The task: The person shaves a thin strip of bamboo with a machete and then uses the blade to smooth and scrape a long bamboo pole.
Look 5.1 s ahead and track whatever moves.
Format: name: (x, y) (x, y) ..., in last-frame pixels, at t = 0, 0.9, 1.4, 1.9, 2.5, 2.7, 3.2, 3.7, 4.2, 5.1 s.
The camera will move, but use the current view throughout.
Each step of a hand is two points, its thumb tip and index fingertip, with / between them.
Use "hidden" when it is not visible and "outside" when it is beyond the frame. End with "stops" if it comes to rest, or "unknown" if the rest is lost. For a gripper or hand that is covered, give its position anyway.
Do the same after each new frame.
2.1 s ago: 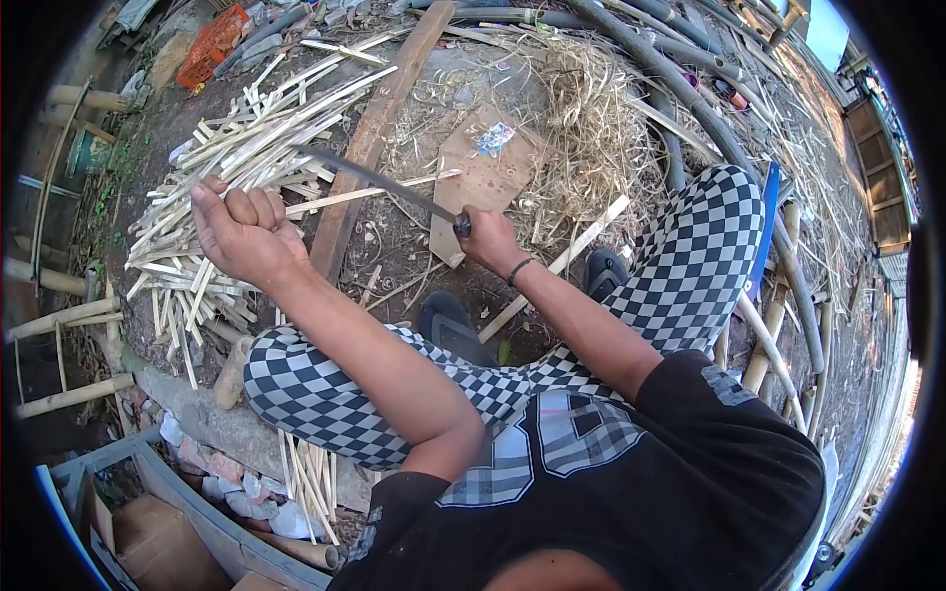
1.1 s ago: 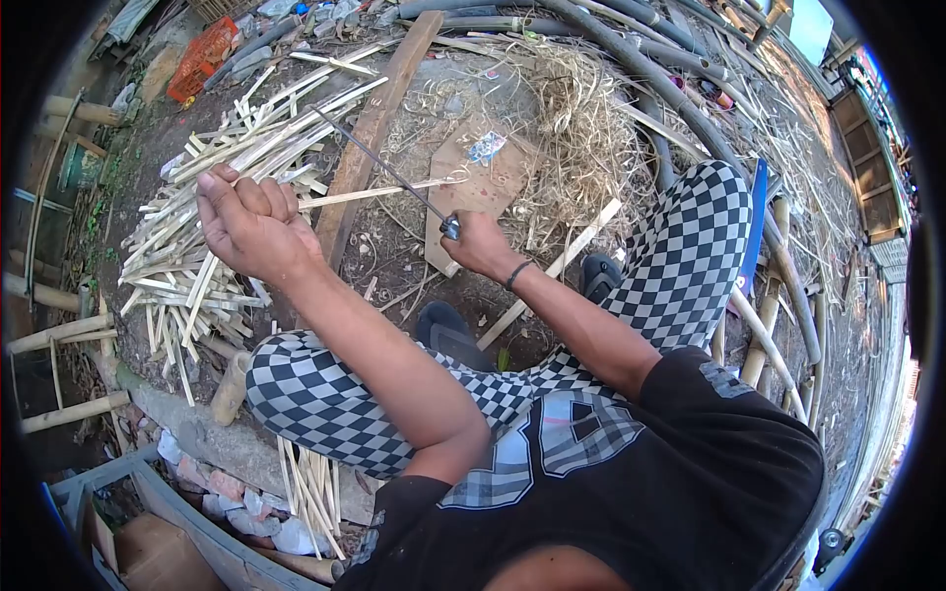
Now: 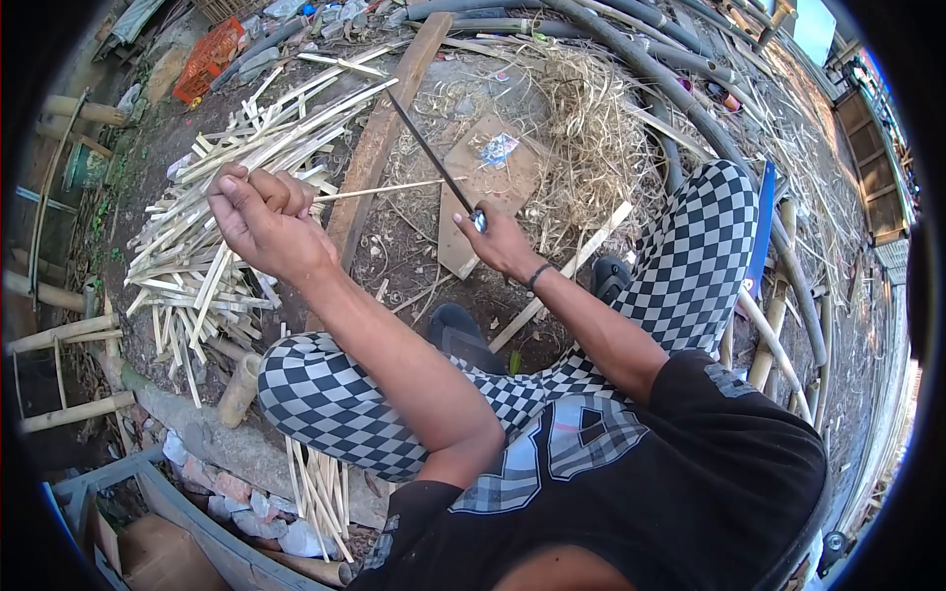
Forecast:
dark-bladed machete: (439, 164) (416, 181) (400, 173) (477, 191) (444, 154) (362, 164) (329, 179) (330, 185) (357, 184) (366, 179)
thin bamboo strip: (372, 191) (364, 199) (366, 197) (368, 186) (387, 196) stops
left hand: (221, 172)/(250, 166) (208, 201)/(226, 188) (206, 201)/(222, 188) (217, 181)/(236, 174) (214, 185)/(269, 212) (216, 185)/(276, 212) (213, 192)/(271, 223) (209, 206)/(261, 233) (213, 202)/(260, 233) (222, 188)/(262, 226)
right hand: (456, 215)/(479, 218) (451, 232)/(470, 221) (448, 230)/(467, 219) (489, 232)/(507, 231) (468, 211)/(480, 203) (425, 238)/(437, 223) (407, 270)/(418, 244) (404, 271)/(418, 253) (416, 253)/(431, 236) (418, 240)/(426, 225)

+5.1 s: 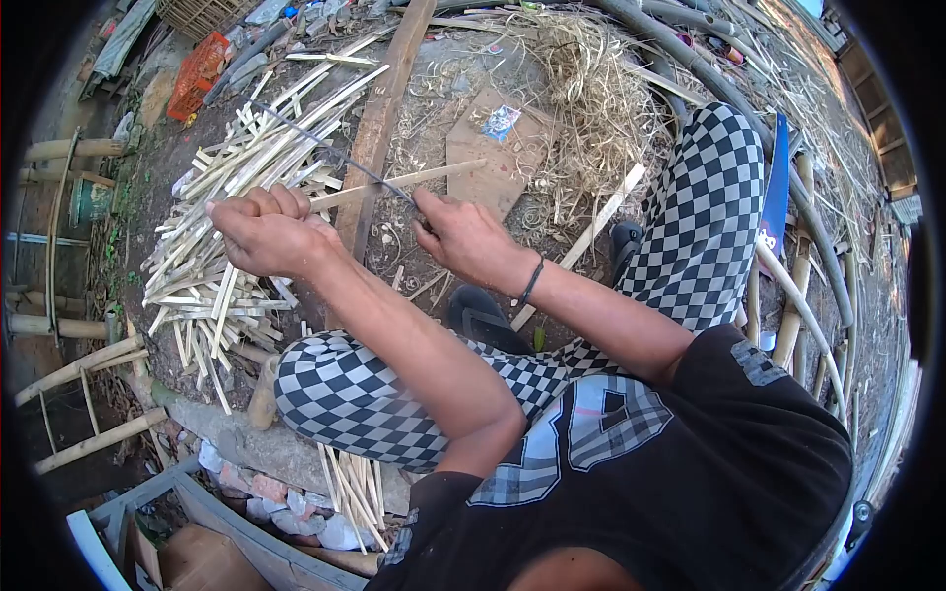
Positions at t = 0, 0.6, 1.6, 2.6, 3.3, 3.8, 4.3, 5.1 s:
dark-bladed machete: (358, 167) (407, 144) (493, 161) (367, 159) (470, 155) (476, 155) (494, 163) (384, 171)
thin bamboo strip: (377, 186) (384, 178) (384, 190) (395, 176) (386, 186) (381, 189) (380, 191) (384, 200)
left hand: (211, 197)/(253, 228) (209, 190)/(253, 216) (206, 204)/(251, 236) (211, 175)/(263, 215) (200, 190)/(248, 226) (204, 192)/(250, 228) (205, 201)/(251, 235) (203, 188)/(258, 221)
right hand: (418, 222)/(425, 205) (458, 198)/(467, 187) (503, 208)/(514, 202) (442, 207)/(454, 208) (501, 197)/(506, 199) (504, 194)/(509, 199) (522, 207)/(527, 209) (435, 223)/(443, 217)

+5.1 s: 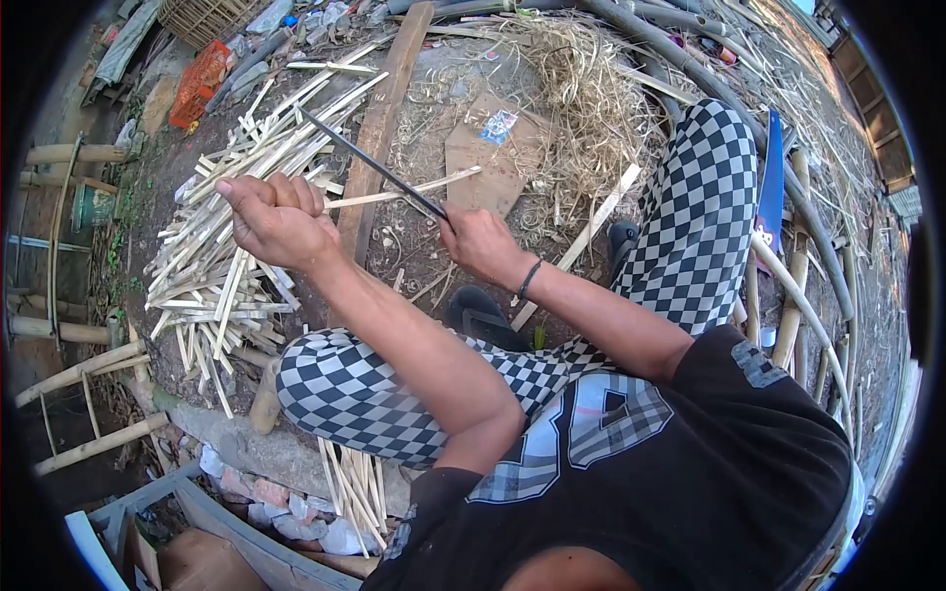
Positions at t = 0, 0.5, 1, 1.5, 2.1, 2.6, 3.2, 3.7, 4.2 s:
dark-bladed machete: (384, 171) (397, 169) (415, 162) (423, 158) (390, 159) (403, 155) (486, 169) (485, 160) (396, 152)
thin bamboo strip: (384, 195) (384, 197) (387, 190) (391, 180) (382, 181) (379, 182) (385, 179) (386, 180) (400, 179)
left hand: (211, 181)/(264, 214) (208, 207)/(257, 227) (207, 204)/(254, 223) (211, 182)/(260, 209) (210, 177)/(259, 207) (211, 173)/(260, 205) (209, 185)/(264, 214) (218, 179)/(273, 214) (243, 156)/(305, 192)
right hand: (434, 221)/(442, 216) (454, 215)/(463, 216) (465, 206)/(471, 203) (469, 198)/(473, 197) (460, 202)/(465, 196) (466, 197)/(468, 194) (507, 207)/(511, 206) (508, 207)/(510, 205) (443, 207)/(452, 205)

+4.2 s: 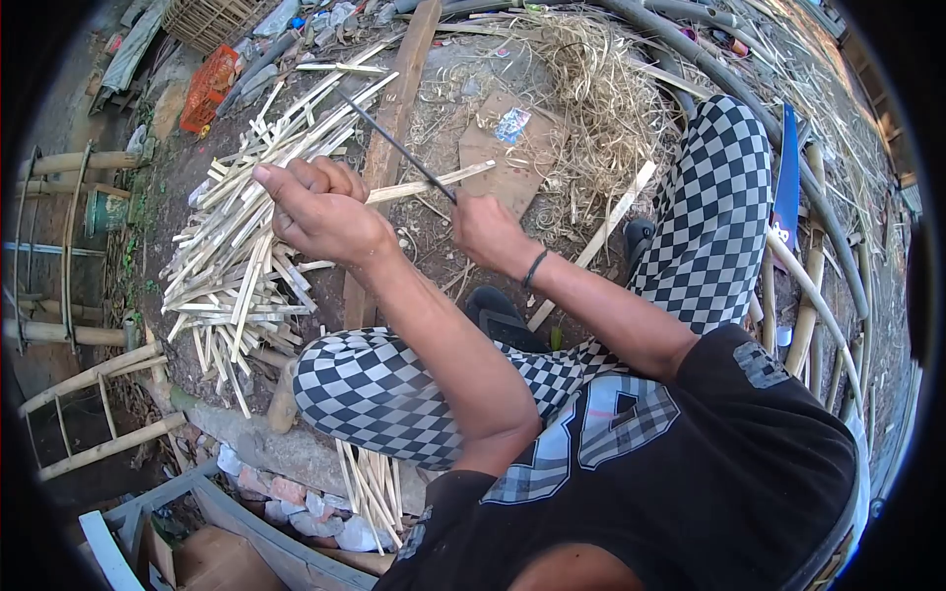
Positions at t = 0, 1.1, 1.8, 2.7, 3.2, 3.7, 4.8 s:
dark-bladed machete: (408, 155) (467, 150) (426, 139) (504, 166) stops
thin bamboo strip: (411, 188) (411, 175) (423, 170) (416, 176) (408, 182) (411, 181) (419, 176)
left hand: (252, 170)/(316, 203) (255, 162)/(305, 214) (262, 159)/(308, 211) (251, 176)/(299, 216) (277, 167)/(323, 207) (273, 168)/(320, 210) (301, 144)/(334, 194)
right hand: (457, 209)/(466, 207) (497, 194)/(504, 198) (486, 192)/(489, 188) (529, 205)/(533, 208) (519, 206)/(529, 210) (520, 204)/(529, 211) (525, 192)/(532, 191)

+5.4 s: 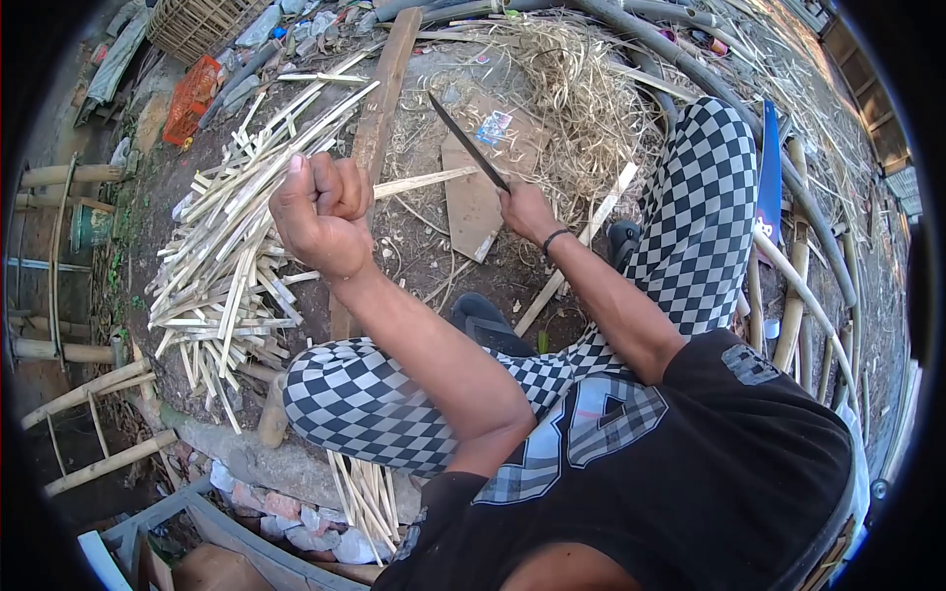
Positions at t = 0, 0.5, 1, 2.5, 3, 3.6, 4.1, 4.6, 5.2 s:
dark-bladed machete: (473, 149) (476, 153) (480, 159) (469, 139) (443, 130) (552, 52) (462, 96) (377, 146) (298, 233)
thin bamboo strip: (405, 186) (405, 188) (405, 191) (408, 197) (399, 193) (377, 168) (393, 122) (369, 148) (355, 221)
right hand: (501, 187)/(509, 192) (503, 192)/(511, 197) (505, 201)/(513, 205) (492, 178)/(500, 184) (472, 169)/(485, 184) (580, 93)/(575, 89) (535, 152)/(529, 147) (497, 207)/(494, 191) (436, 308)/(438, 289)

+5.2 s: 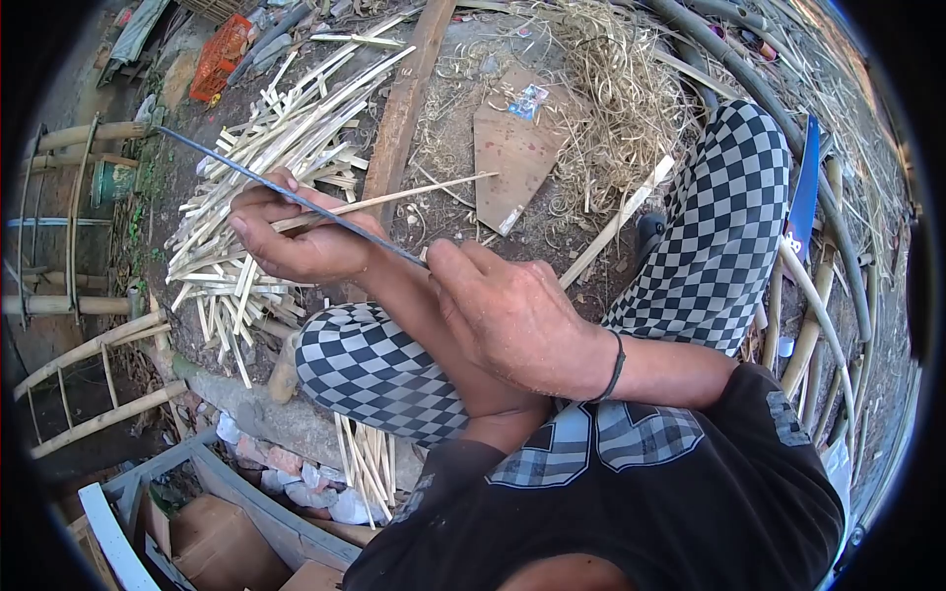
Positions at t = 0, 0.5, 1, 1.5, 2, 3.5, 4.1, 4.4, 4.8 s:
dark-bladed machete: (318, 208) (308, 197) (302, 176) (311, 161) (333, 162) (415, 161) (417, 124) (402, 139) (426, 130)
thin bamboo strip: (377, 199) (384, 199) (385, 194) (395, 190) (403, 193) (387, 190) (437, 141) (440, 152) (457, 139)
left hand: (229, 219)/(279, 199) (236, 201)/(269, 198) (247, 190)/(275, 200) (253, 198)/(267, 195) (244, 214)/(262, 209) (214, 256)/(292, 226) (277, 166)/(362, 164) (264, 180)/(350, 176) (285, 156)/(367, 162)
right hand: (451, 292)/(455, 274) (435, 286)/(425, 229) (434, 258)/(437, 228) (430, 249)/(435, 214) (449, 243)/(446, 214) (463, 213)/(471, 214) (476, 181)/(486, 189) (468, 183)/(476, 191) (476, 180)/(488, 193)

